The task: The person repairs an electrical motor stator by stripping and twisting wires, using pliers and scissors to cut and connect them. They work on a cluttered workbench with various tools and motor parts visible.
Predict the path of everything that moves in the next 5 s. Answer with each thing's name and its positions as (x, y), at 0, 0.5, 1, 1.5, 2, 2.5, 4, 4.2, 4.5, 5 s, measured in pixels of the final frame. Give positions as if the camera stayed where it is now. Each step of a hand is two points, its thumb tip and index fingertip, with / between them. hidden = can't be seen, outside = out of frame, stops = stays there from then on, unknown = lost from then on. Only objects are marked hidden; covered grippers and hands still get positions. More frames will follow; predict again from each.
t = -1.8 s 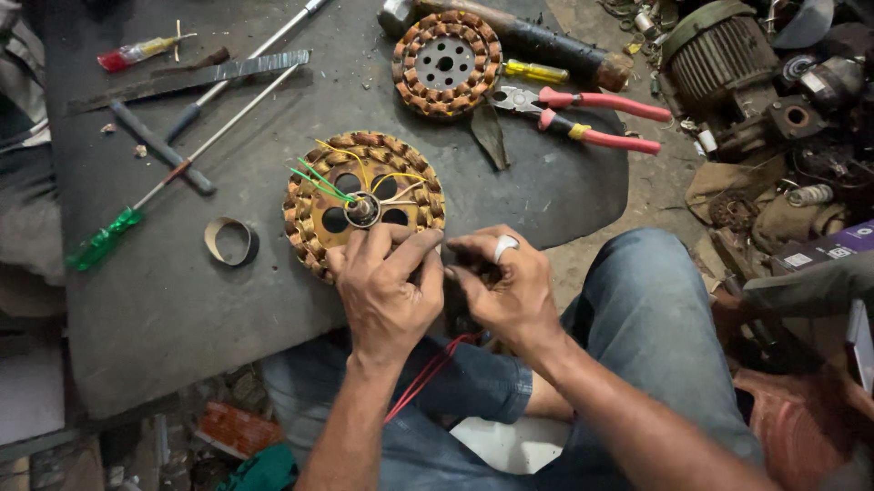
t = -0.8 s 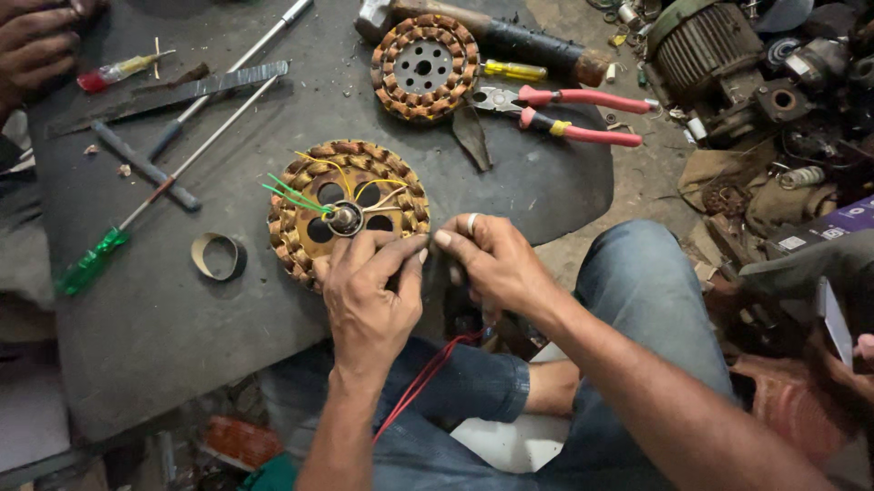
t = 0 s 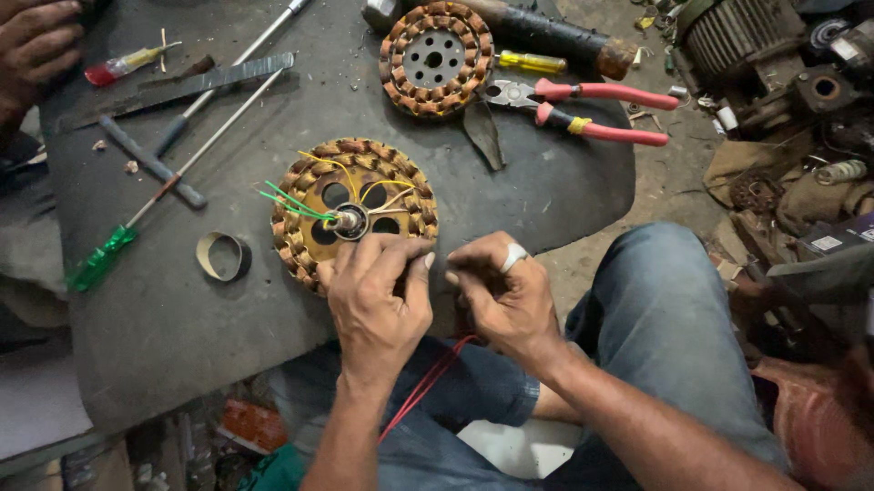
right hand: (458, 275)/(456, 262) (449, 265)/(448, 244) (447, 267)/(450, 251) (455, 248)/(451, 236) (467, 258)/(456, 235) (471, 271)/(455, 246) (457, 265)/(444, 241) (457, 264)/(446, 245) (458, 261)/(445, 245) (455, 235)/(445, 222)

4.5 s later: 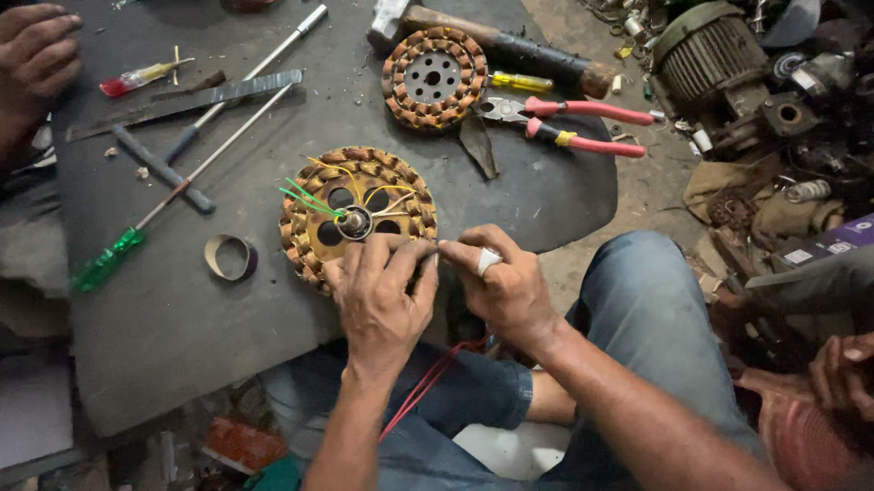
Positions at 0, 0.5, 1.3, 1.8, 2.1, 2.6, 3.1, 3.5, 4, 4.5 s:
large stator with green and yellow leads: (358, 221) (366, 217) (367, 216) (366, 215) (367, 213) (368, 216) (370, 221) (390, 223) (381, 227) (378, 222)
right hand: (457, 259)/(445, 243) (454, 235)/(444, 224) (468, 269)/(444, 242) (457, 237)/(453, 222) (463, 268)/(439, 248) (459, 268)/(441, 252) (478, 270)/(446, 242) (458, 253)/(465, 272) (462, 262)/(463, 252) (472, 276)/(448, 247)

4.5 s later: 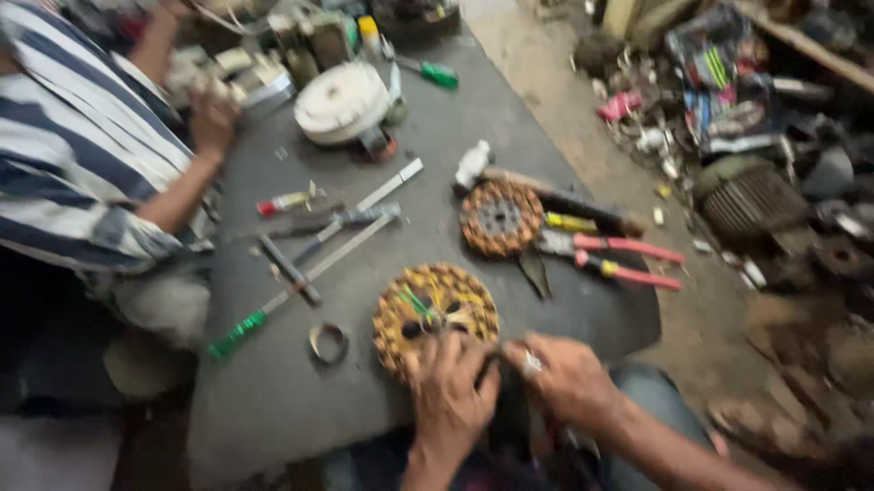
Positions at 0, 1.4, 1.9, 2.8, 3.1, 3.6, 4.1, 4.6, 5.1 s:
large stator with green and yellow leads: (436, 323) (433, 324) (434, 321) (416, 316) stops
green-handled scissors: (396, 98) (396, 98) (396, 98) (396, 98) (401, 110) (407, 101) (632, 335) (604, 456) (530, 460)
left hand: (495, 367)/(490, 343) (496, 361)/(489, 346) (496, 367)/(490, 347) (404, 146)/(402, 139) (400, 132)/(399, 137) (411, 91)/(399, 84) (536, 360)/(535, 350) outside/(524, 460) (491, 360)/(487, 347)
right hand: (524, 376)/(503, 347) (507, 355)/(507, 344) (523, 372)/(504, 350) (516, 357)/(524, 355) (522, 373)/(528, 376) (519, 351)/(532, 346) (599, 404)/(559, 379) outside/(568, 485) outside

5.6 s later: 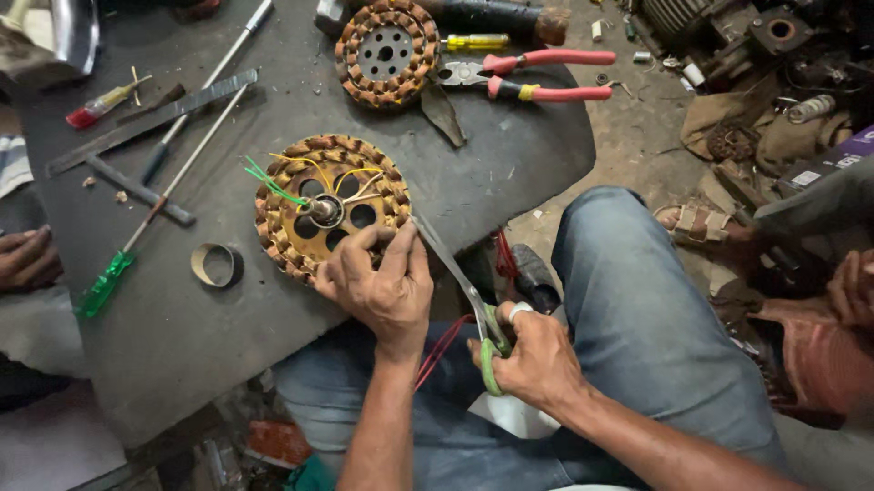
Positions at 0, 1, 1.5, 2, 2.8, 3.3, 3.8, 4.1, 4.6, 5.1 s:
green-handled scissors: (477, 303) (529, 199) (462, 132) stops
left hand: (415, 234)/(412, 224) (416, 236)/(392, 227) (413, 238)/(403, 234) (412, 243)/(401, 235) (408, 252)/(401, 233) (407, 252)/(400, 235) (407, 255)/(399, 236) (399, 256)/(380, 244) (400, 255)/(387, 239) (402, 257)/(390, 240)
right hand: (473, 348)/(501, 340) (546, 241)/(562, 214) (460, 197)/(454, 174) (429, 234)/(434, 223) (421, 236)/(420, 221) (414, 236)/(413, 221) (424, 232)/(414, 207) (434, 233)/(402, 218) (439, 229)/(398, 229) (429, 227)/(403, 221)

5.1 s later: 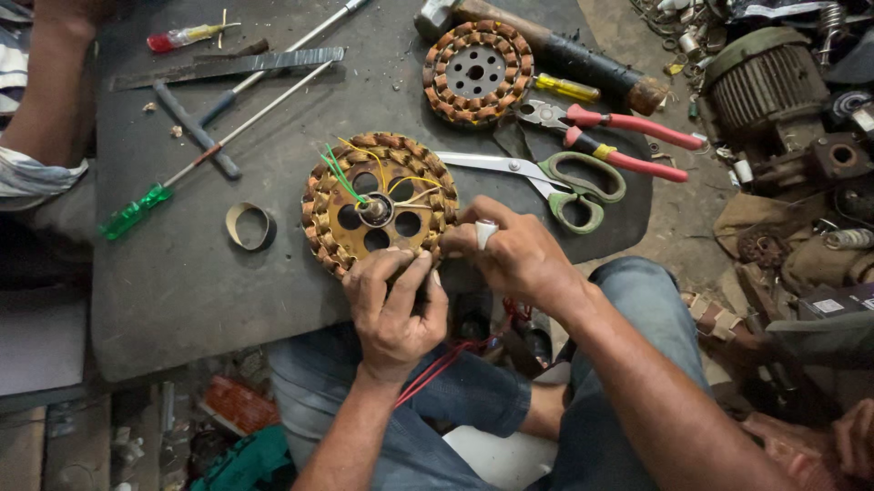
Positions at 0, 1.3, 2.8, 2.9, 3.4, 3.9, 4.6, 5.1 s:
large stator with green and yellow leads: (380, 207) (376, 210) (370, 218) (368, 219) (377, 212) (381, 207) (400, 210) (424, 212)
left hand: (431, 275)/(426, 256) (433, 273)/(429, 257) (428, 272)/(423, 259) (432, 280)/(404, 255) (425, 277)/(415, 271) (433, 274)/(425, 263) (452, 292)/(407, 269) (440, 269)/(384, 168)
right hand: (465, 252)/(443, 239) (448, 253)/(447, 235) (463, 285)/(435, 255) (472, 277)/(447, 246) (462, 259)/(460, 242) (450, 261)/(439, 247) (526, 264)/(525, 245) (548, 295)/(542, 285)

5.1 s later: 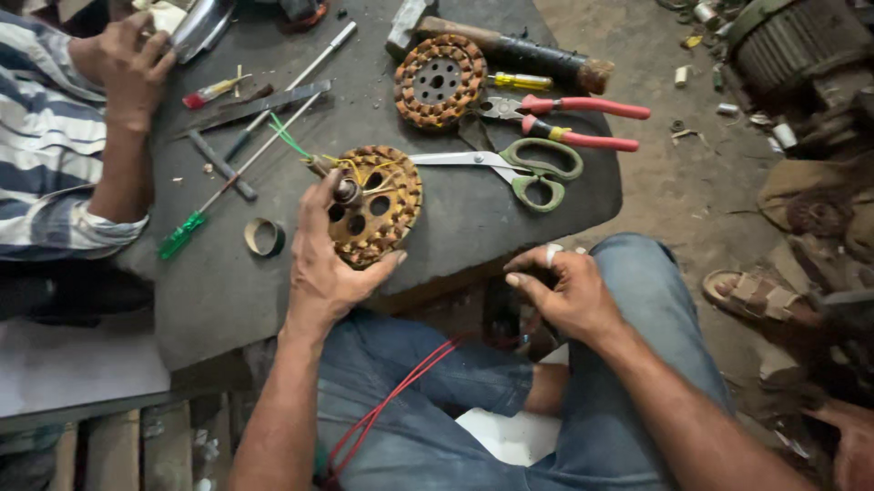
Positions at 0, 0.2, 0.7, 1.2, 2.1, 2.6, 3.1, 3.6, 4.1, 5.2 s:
large stator with green and yellow leads: (366, 206) (365, 207) (366, 203) (340, 205) (340, 218) (351, 232) stops
red wire pair: (399, 389) (399, 389) (399, 389) (399, 389) (399, 389) (399, 389) (399, 389) (399, 389) (399, 389) (340, 368)
left hand: (399, 257)/(332, 173) (403, 256)/(333, 170) (403, 255)/(330, 168) (406, 256)/(322, 180) (417, 276)/(369, 222) (410, 295)/(361, 253) (405, 293)/(386, 273) (407, 282)/(392, 272) (353, 317)/(298, 296) (448, 429)/(441, 403)
right hand: (514, 278)/(511, 270) (516, 274)/(512, 267) (515, 280)/(510, 273) (512, 271)/(509, 267) (517, 242)/(562, 211) (598, 234)/(696, 216) (643, 251)/(774, 229) (519, 330)/(545, 284) (470, 365)/(471, 339) (357, 436)/(348, 385)

